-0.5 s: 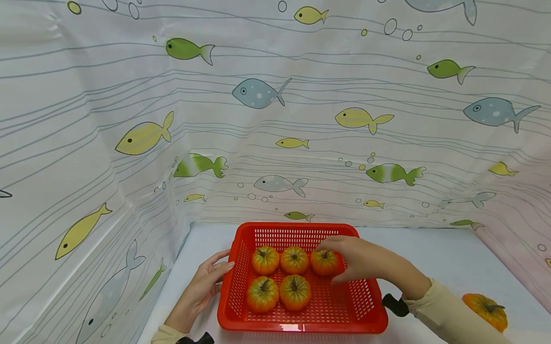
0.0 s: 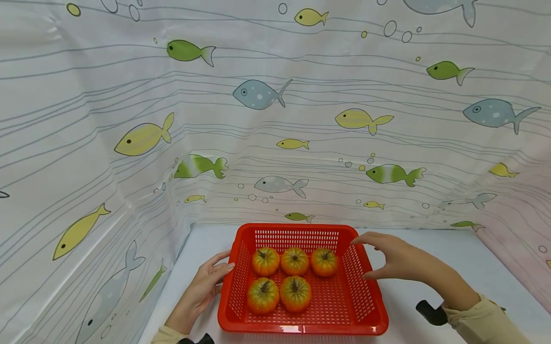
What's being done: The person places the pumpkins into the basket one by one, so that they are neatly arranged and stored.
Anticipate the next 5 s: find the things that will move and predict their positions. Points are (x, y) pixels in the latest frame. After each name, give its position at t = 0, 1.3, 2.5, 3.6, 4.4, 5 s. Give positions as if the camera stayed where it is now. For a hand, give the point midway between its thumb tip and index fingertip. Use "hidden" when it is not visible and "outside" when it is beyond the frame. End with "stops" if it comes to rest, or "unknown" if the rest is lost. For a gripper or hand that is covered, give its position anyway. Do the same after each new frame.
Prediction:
small orange pumpkin: (484, 314) (484, 314) (484, 315) (457, 296) (419, 270) (388, 258)
right hand: (352, 263) (439, 284) (473, 307) (446, 289) (406, 269) (375, 259)

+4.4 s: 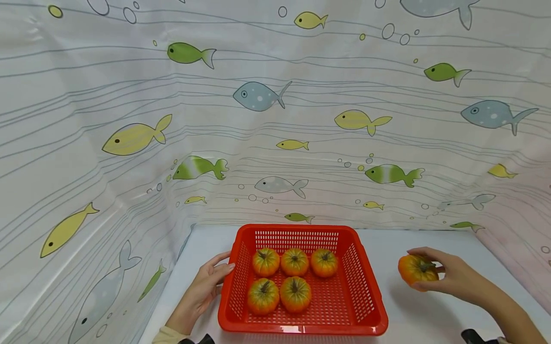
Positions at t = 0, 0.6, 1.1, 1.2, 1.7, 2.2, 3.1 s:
small orange pumpkin: (418, 271) (387, 260) (363, 262) (358, 263) (343, 272) (336, 282) (326, 291)
right hand: (405, 270) (375, 260) (351, 264) (347, 266) (331, 277) (325, 287) (316, 297)

